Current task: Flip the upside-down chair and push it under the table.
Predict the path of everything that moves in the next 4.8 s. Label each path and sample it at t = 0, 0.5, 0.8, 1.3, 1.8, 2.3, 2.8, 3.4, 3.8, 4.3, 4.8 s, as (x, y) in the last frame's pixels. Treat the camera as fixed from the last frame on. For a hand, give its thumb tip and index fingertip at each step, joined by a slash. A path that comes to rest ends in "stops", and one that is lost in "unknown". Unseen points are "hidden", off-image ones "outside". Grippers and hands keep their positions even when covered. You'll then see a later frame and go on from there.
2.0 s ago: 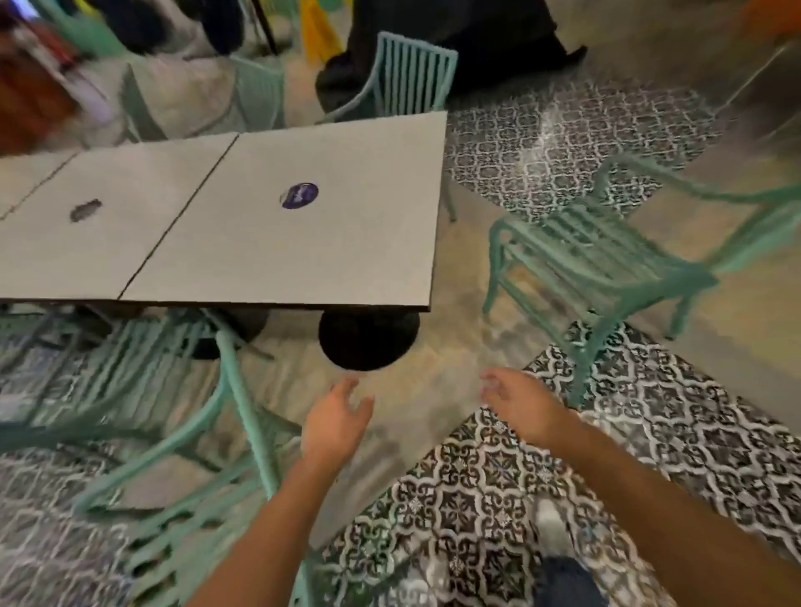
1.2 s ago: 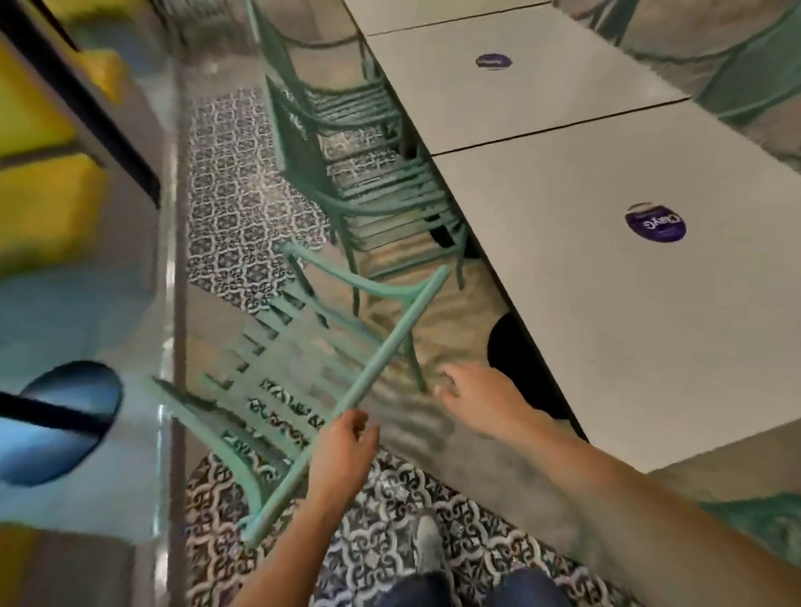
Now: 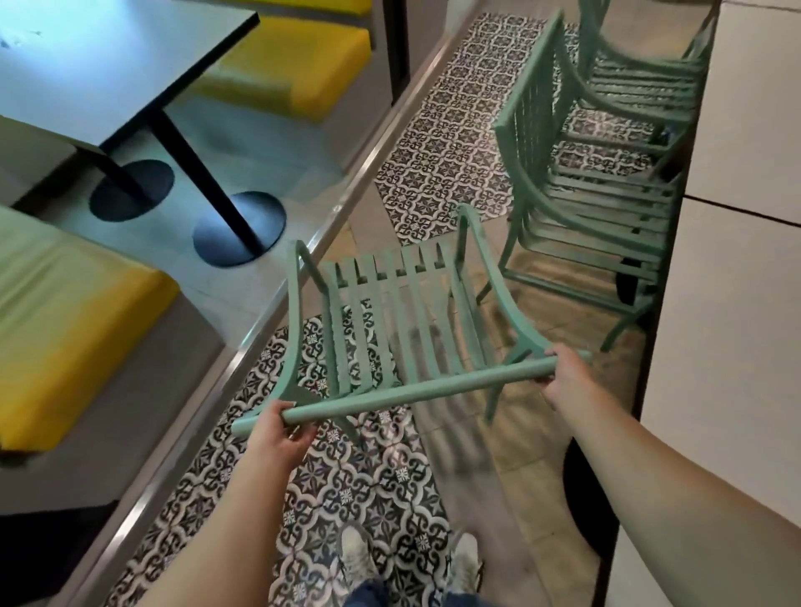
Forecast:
green slatted armchair: (394, 340) (360, 361) (339, 376) (323, 368) (312, 360) (306, 349) (266, 323) (287, 336) (304, 325) (336, 293) (367, 274)
left hand: (302, 399)/(308, 405) (253, 400)/(253, 403) (219, 395)/(221, 399) (208, 367)/(212, 368) (213, 315)/(222, 318) (237, 282)/(235, 290) (239, 235)/(245, 199) (209, 325)/(246, 310) (224, 296)/(276, 290) (282, 249)/(322, 253) (307, 221)/(351, 235)
right hand: (543, 353)/(547, 354) (500, 435)/(503, 441) (459, 480)/(472, 487) (416, 498)/(427, 501) (335, 513)/(340, 527) (276, 504)/(276, 505) (218, 455)/(239, 519) (201, 371)/(231, 408) (215, 343)/(240, 377) (257, 285)/(270, 328) (289, 258)/(310, 298)

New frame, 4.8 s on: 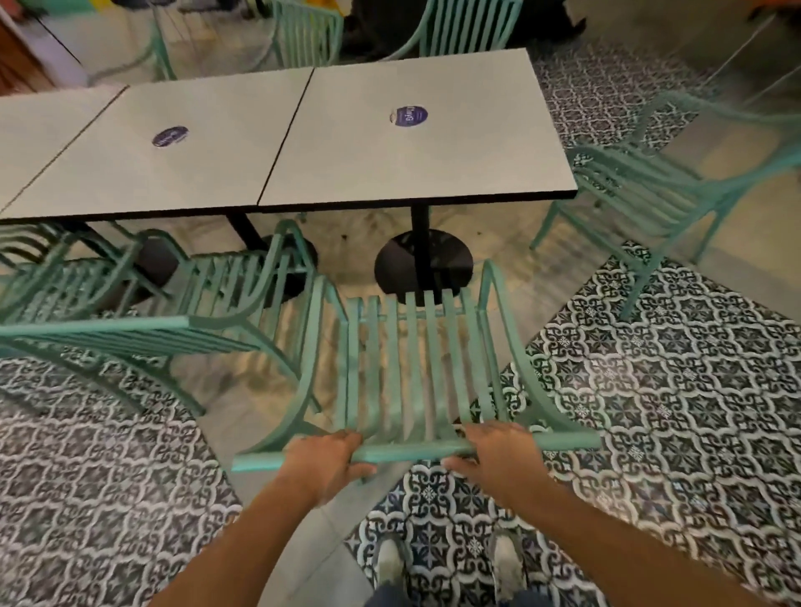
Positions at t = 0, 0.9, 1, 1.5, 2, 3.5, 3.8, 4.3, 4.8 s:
green slatted armchair: (413, 375) (404, 381) (406, 376) (405, 329) (413, 303) (417, 285) (419, 288) (416, 291) (441, 282)
left hand: (384, 462)/(360, 437) (272, 441)/(278, 442) (273, 431)/(279, 433) (287, 364)/(290, 370) (300, 315)/(300, 327) (306, 275)/(307, 284) (306, 274)/(306, 285) (307, 274)/(307, 283) (308, 263)/(301, 266)
right hand: (440, 460)/(462, 432) (547, 415)/(548, 426) (549, 404)/(551, 420) (540, 343)/(538, 358) (532, 301)/(528, 314) (518, 257)/(518, 270) (518, 256)/(520, 268) (519, 261)/(521, 271) (526, 254)/(528, 271)

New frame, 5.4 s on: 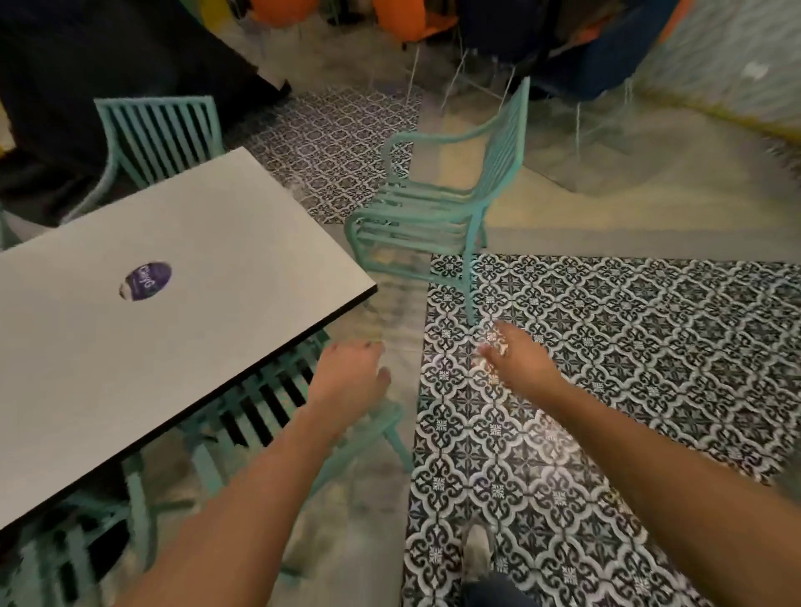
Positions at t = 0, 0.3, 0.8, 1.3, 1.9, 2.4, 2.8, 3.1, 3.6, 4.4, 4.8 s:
green slatted armchair: (438, 213) (438, 213) (438, 213) (438, 213) (438, 213) (441, 205) (442, 203) (440, 206) (433, 205) (401, 224) (398, 225)
left hand: (386, 363)/(380, 347) (493, 276)/(483, 272) (551, 179)/(541, 179) (571, 119)/(561, 113) (535, 93)/(521, 91) (515, 106)/(493, 117) (532, 113)/(510, 134) (526, 123)/(509, 144) (525, 103)/(502, 135) (476, 111)/(477, 130) (462, 104)/(466, 124)
right hand: (479, 345)/(494, 320) (559, 278)/(565, 249) (598, 176)/(605, 157) (627, 112)/(631, 93) (564, 72)/(549, 74) (530, 82)/(504, 101) (536, 85)/(509, 106) (534, 80)/(514, 113) (519, 72)/(502, 105) (456, 72)/(437, 105) (442, 75)/(420, 103)

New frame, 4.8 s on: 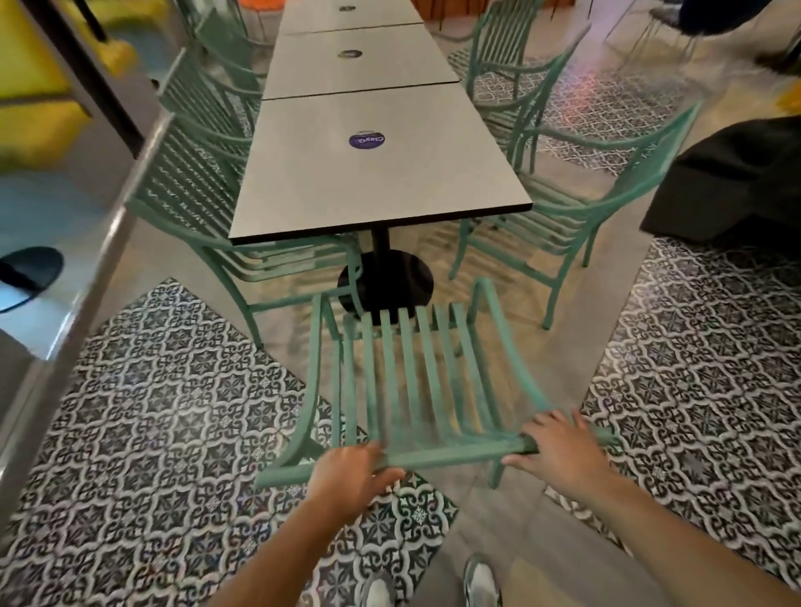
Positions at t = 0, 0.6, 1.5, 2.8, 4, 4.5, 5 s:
green slatted armchair: (411, 386) (414, 390) (407, 358) (404, 350) (405, 349) (609, 194) (609, 194)
left hand: (405, 463)/(381, 462) (282, 460)/(298, 466) (292, 400)/(302, 408) (291, 398)/(300, 408) (292, 399)/(301, 410) (331, 363)/(320, 353) (576, 278)/(564, 262)
right hand: (498, 459)/(514, 433) (570, 426)/(565, 417) (550, 373)/(545, 374) (543, 357)/(540, 356) (545, 356)/(537, 359) (559, 343)/(570, 345) (708, 284)/(718, 270)

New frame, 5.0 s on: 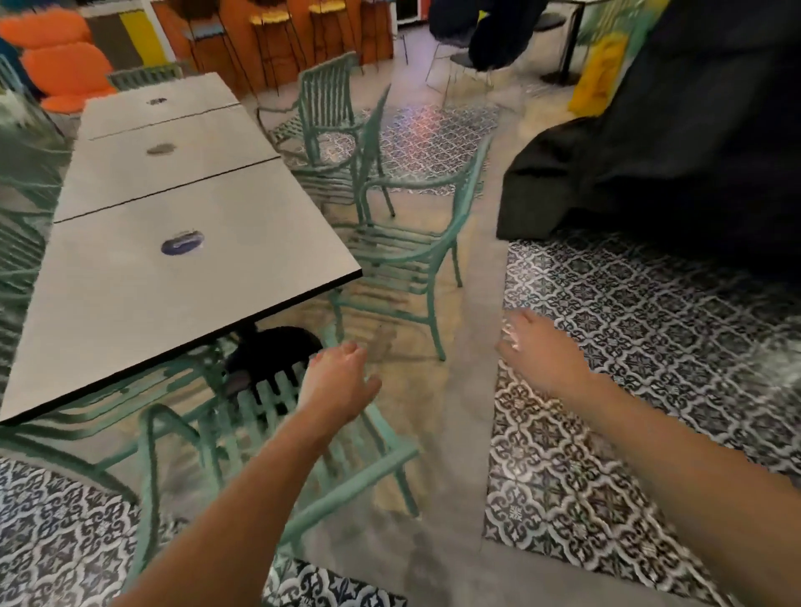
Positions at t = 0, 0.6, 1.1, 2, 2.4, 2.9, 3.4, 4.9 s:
green slatted armchair: (407, 250) (407, 250) (407, 250) (407, 250) (410, 244) (411, 247) (409, 240) (391, 236)
left hand: (377, 372)/(367, 352) (472, 221)/(459, 214) (504, 176)/(490, 170) (479, 164)/(461, 170) (485, 184)/(470, 198) (482, 190)/(476, 202) (483, 173)/(479, 186) (455, 157)/(459, 172)
right hand: (495, 339)/(503, 318) (536, 222)/(537, 199) (550, 167)/(548, 150) (482, 147)/(467, 141) (488, 157)/(476, 164) (485, 159)/(483, 164) (478, 123)/(463, 149) (432, 112)/(417, 138)

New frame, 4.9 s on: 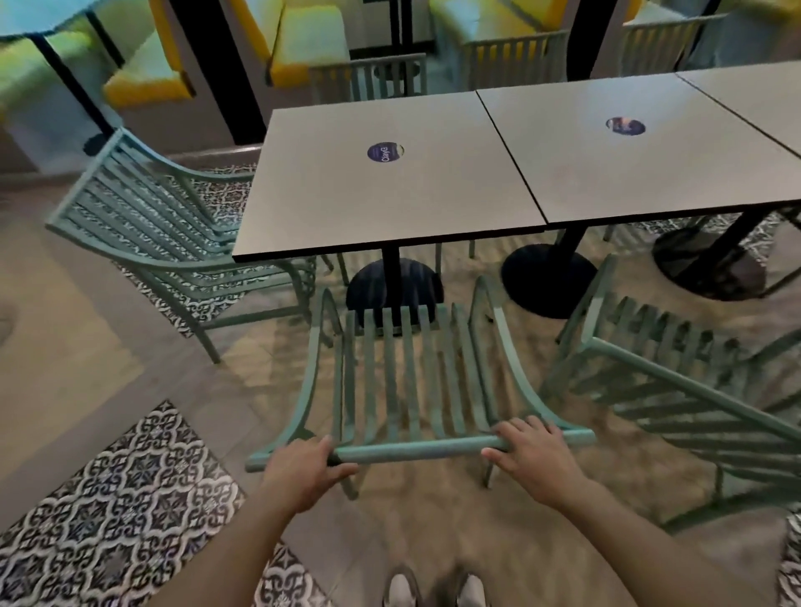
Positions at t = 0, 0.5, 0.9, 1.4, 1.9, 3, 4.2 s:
green slatted armchair: (407, 382) (407, 384) (406, 371) (401, 342) (399, 316) (398, 289) (392, 280)
left hand: (357, 461)/(332, 458) (279, 442)/(293, 447) (282, 428)/(289, 436) (284, 386)/(293, 394) (290, 355)/(296, 366) (300, 315)/(303, 329) (292, 313)/(293, 325)
right hand: (489, 444)/(491, 425) (563, 415)/(547, 419) (554, 397)/(541, 398) (537, 354)/(534, 365) (525, 322)/(520, 330) (514, 285)/(512, 297) (508, 287)/(509, 300)

